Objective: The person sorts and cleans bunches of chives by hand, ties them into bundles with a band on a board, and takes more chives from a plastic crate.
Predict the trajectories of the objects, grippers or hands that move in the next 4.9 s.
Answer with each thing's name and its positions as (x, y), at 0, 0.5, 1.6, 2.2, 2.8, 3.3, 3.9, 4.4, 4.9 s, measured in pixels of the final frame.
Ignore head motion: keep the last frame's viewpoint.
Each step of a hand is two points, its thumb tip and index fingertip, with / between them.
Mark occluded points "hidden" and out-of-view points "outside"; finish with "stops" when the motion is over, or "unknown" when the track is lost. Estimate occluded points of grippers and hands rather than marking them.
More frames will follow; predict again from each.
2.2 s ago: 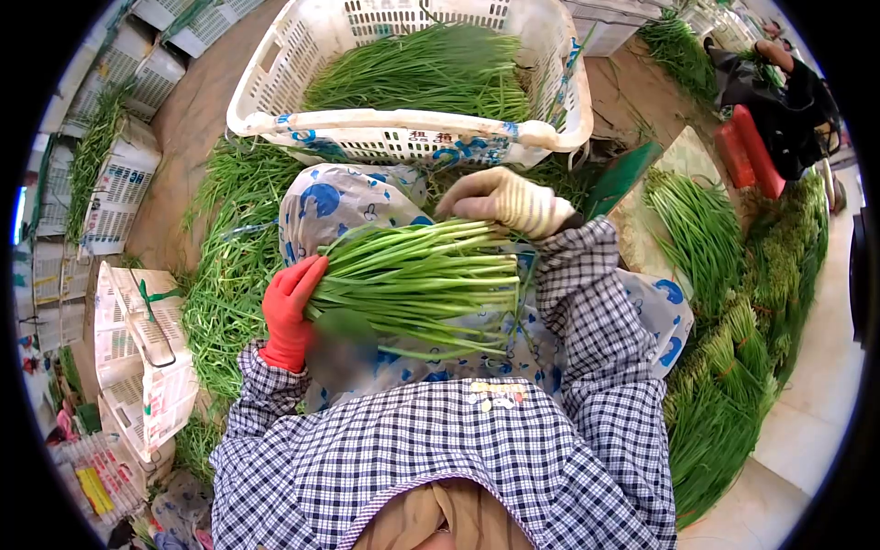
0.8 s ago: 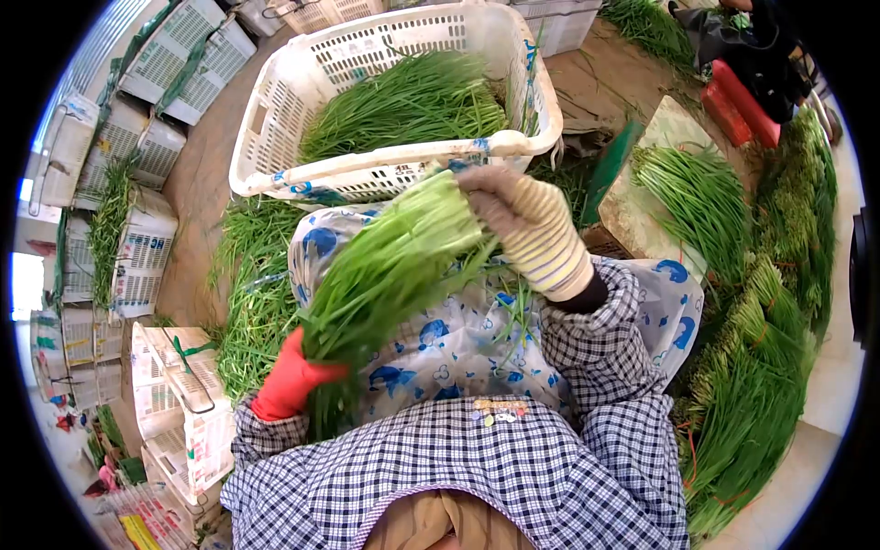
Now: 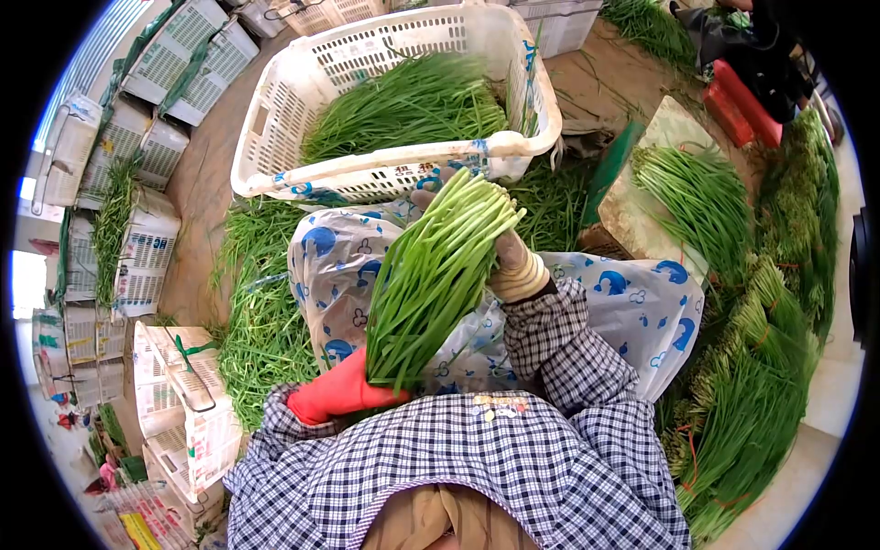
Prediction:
bunch of green chives: (433, 282) (391, 299) (406, 74) (329, 327) (449, 313) (449, 306) (439, 303) (432, 296) (425, 276)
left hand: (402, 401)/(415, 352) (430, 228)/(433, 171) (102, 119)/(98, 89) (349, 199)/(386, 197) (444, 349)/(475, 307) (436, 334)/(468, 293) (407, 319)/(445, 284) (411, 319)/(442, 282) (441, 308)/(437, 238)
right hand: (516, 230)/(441, 181) (444, 203)/(432, 184) (690, 23)/outside (416, 180)/(389, 158) (478, 244)/(476, 195) (508, 177)/(494, 169) (495, 184)/(501, 180) (487, 238)/(494, 189) (498, 219)/(457, 186)

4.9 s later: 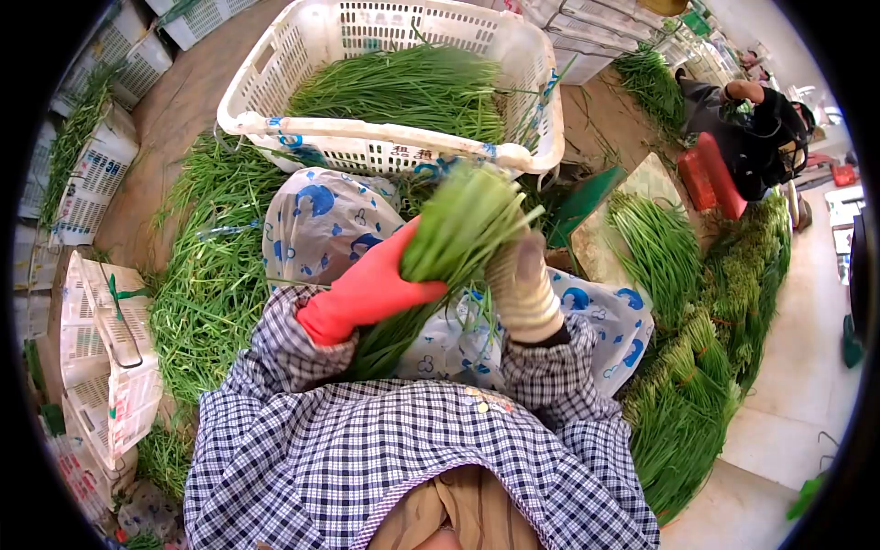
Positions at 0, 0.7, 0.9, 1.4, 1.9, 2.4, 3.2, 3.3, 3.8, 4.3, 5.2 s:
bunch of green chives: (433, 261) (676, 225) (708, 238) (705, 290) (687, 285) (680, 286) (643, 253) (650, 252) (647, 250) (721, 262) (688, 239)
left hand: (446, 296)/(449, 227) (385, 339)/(403, 269) (379, 278)/(394, 202) (483, 226)/(510, 187) (596, 284)/(579, 292) (584, 245)/(580, 264) (479, 178)/(483, 190) (506, 199)/(494, 236) (517, 204)/(515, 227) (412, 149)/(434, 149) (485, 170)/(492, 205)
right hand: (535, 226)/(487, 184) (814, 224)/(816, 172) (829, 277)/(840, 214) (833, 342)/(848, 282) (824, 343)/(843, 280) (815, 330)/(832, 267) (811, 303)/(821, 251) (812, 298)/(821, 249) (812, 290)/(816, 243) (849, 329)/(855, 305) (648, 229)/(653, 196)

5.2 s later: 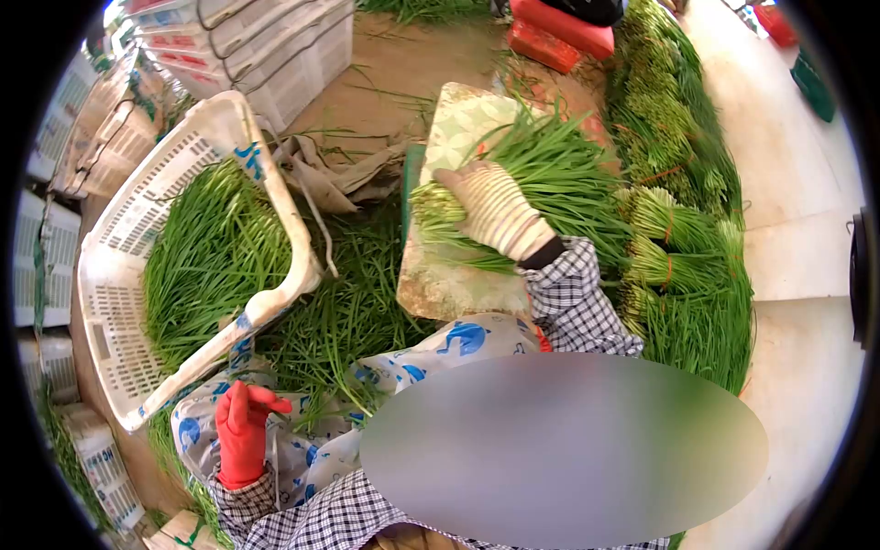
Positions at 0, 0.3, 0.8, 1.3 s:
bunch of green chives: (523, 192) (525, 189) (475, 242) (475, 242)
left hand: (235, 385)/(266, 396) (214, 376)/(244, 394) (166, 354)/(178, 329) (143, 424)/(139, 412)
right hand: (462, 220)/(442, 175) (457, 229)/(437, 178) (386, 317)/(341, 293) (311, 377)/(302, 367)

